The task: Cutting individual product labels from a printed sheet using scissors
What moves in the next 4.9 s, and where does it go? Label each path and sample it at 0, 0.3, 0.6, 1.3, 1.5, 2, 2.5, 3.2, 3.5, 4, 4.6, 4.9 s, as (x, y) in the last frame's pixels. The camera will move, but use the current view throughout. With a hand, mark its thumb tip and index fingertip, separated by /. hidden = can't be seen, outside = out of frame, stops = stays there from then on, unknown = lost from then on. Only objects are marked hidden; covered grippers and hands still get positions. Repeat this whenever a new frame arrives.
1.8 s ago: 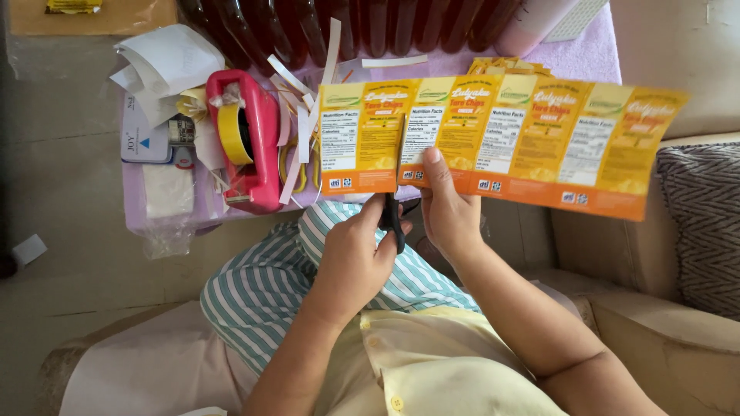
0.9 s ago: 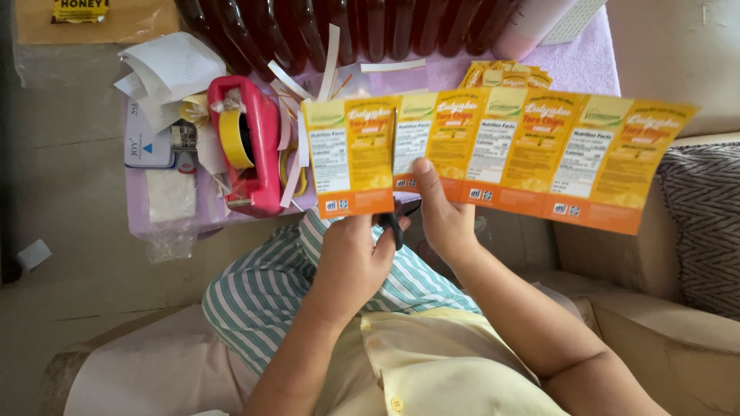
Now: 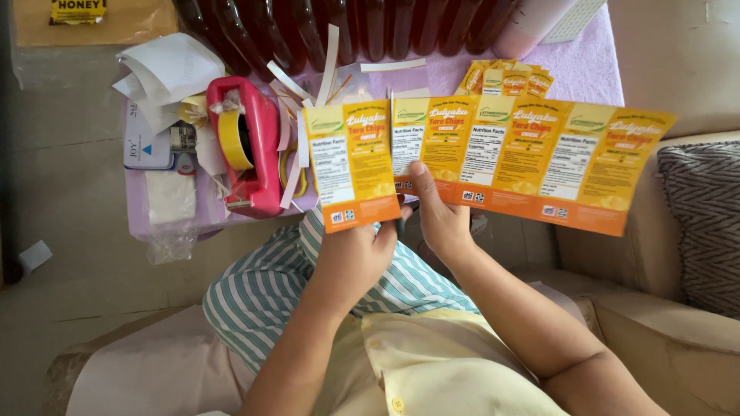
black-handled scissors: (400, 217) (400, 185) (410, 163) (413, 180) (412, 180) (411, 180) (406, 176) (404, 181) (400, 182) (397, 181) (397, 182) (390, 173)
yellow-orange printed label sheet: (509, 159) (505, 140) (531, 126) (554, 120) (555, 122) (555, 124) (544, 139) (545, 141) (529, 152) (526, 153) (523, 150) (515, 141)
single taro chips label: (353, 165) (361, 132) (349, 123) stops
left hand: (402, 226)/(386, 182) (414, 189)/(398, 133) (425, 195)/(410, 135) (426, 209)/(415, 150) (423, 209)/(413, 151) (416, 208)/(409, 150) (416, 205)/(406, 147) (404, 209)/(403, 148) (415, 201)/(396, 136) (413, 201)/(391, 136) (408, 199)/(390, 138) (421, 191)/(393, 128)
right hand: (411, 155)/(408, 152) (420, 134)/(419, 137) (451, 129)/(452, 128) (460, 124)/(457, 113) (457, 121)/(456, 109) (457, 122)/(453, 114) (442, 130)/(443, 125) (440, 131)/(435, 131) (419, 143)/(420, 140) (419, 146)/(421, 134) (417, 143)/(420, 136) (411, 145)/(415, 144)

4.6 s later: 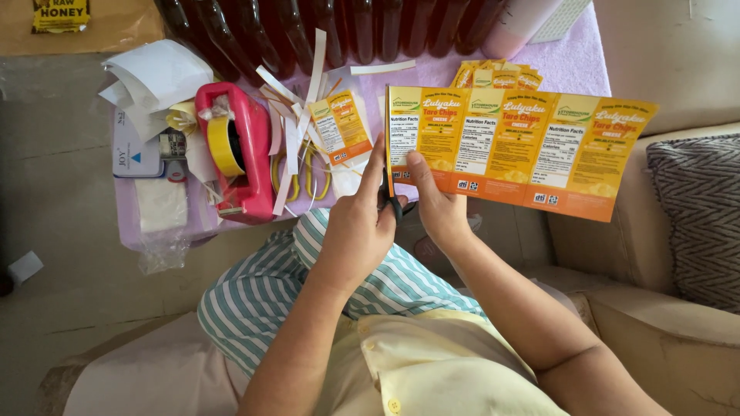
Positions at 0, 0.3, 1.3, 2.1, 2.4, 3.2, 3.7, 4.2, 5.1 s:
black-handled scissors: (388, 185) (381, 176) (342, 198) (359, 212) stops
yellow-orange printed label sheet: (513, 150) (505, 142) (434, 89) (449, 88) (453, 87) (456, 90) (453, 92) stops
left hand: (401, 202)/(381, 141) (413, 193)/(383, 131) (376, 219)/(349, 169) (378, 243)/(352, 190) (375, 243)/(352, 193) (372, 244)/(356, 200) (376, 245)/(358, 199) stops
right hand: (408, 146)/(410, 139) (401, 148)/(406, 146) (406, 157)/(424, 141) (408, 158)/(425, 138) (409, 156)/(428, 138) (411, 157)/(426, 140) (403, 163)/(422, 145) (400, 164)/(418, 144) (397, 171)/(411, 153)

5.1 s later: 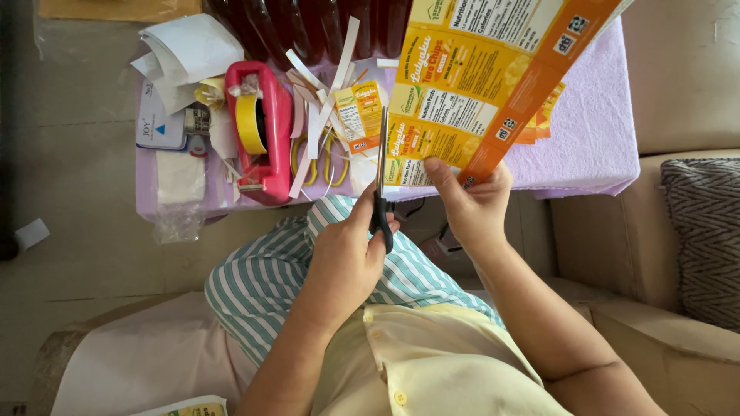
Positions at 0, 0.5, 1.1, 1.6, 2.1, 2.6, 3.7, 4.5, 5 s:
black-handled scissors: (380, 194) (380, 195) (366, 190) (352, 155) (350, 192) (391, 223) (394, 209) stops
yellow-orange printed label sheet: (481, 83) (479, 84) (481, 82) (487, 119) (475, 119) (501, 106) (445, 135) (447, 140) (451, 138)
left hand: (396, 225)/(383, 183) (394, 225)/(381, 187) (395, 211)/(375, 176) (376, 187)/(355, 149) (384, 216)/(361, 177) (420, 251)/(398, 211) (408, 238)/(385, 189) (400, 236)/(384, 193) (398, 236)/(388, 197)
right hand: (422, 157)/(437, 140) (419, 158)/(432, 145) (418, 157)/(434, 139) (466, 151)/(466, 133) (455, 133)/(462, 127) (476, 119)/(479, 104) (419, 159)/(420, 142) (424, 154)/(426, 139) (424, 155)/(429, 140)

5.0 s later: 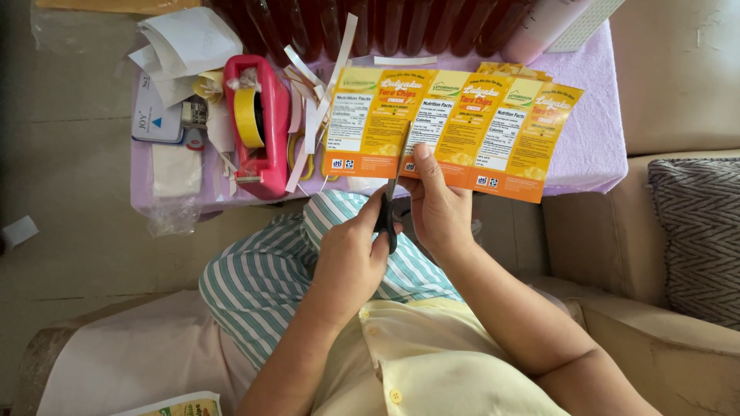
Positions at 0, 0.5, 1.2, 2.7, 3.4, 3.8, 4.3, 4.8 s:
black-handled scissors: (388, 202) (388, 216) (392, 224) (401, 143) (410, 173) (408, 174) stops
yellow-orange printed label sheet: (449, 131) (438, 142) (465, 147) (481, 121) (504, 111) stops
single taro chips label: hidden hidden (355, 150) (341, 119) stops
left hand: (396, 228)/(385, 189) (396, 227)/(391, 192) (397, 218)/(393, 195) (413, 171)/(399, 108) (416, 207)/(407, 150) stops
right hand: (422, 147)/(426, 133) (408, 161)/(416, 149) (406, 166)/(415, 152) (428, 126)/(430, 130) (443, 119)/(443, 114) stops

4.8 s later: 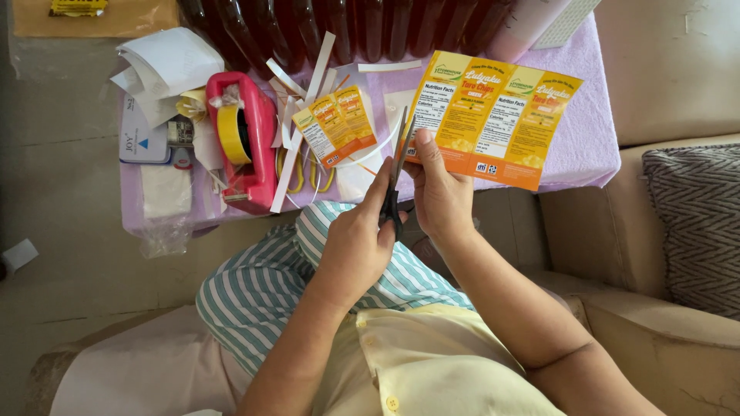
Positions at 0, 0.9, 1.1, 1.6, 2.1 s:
yellow-orange printed label sheet: (488, 120) (471, 135) (472, 135) (471, 134) (455, 151)
left hand: (400, 217)/(389, 161) (398, 213)/(386, 155) (397, 214)/(383, 154) (389, 215)/(383, 158) (385, 214)/(370, 148)
right hand: (424, 131)/(426, 124) (406, 146)/(414, 139) (405, 144)/(413, 137) (404, 147)/(410, 135) (392, 169)/(398, 148)

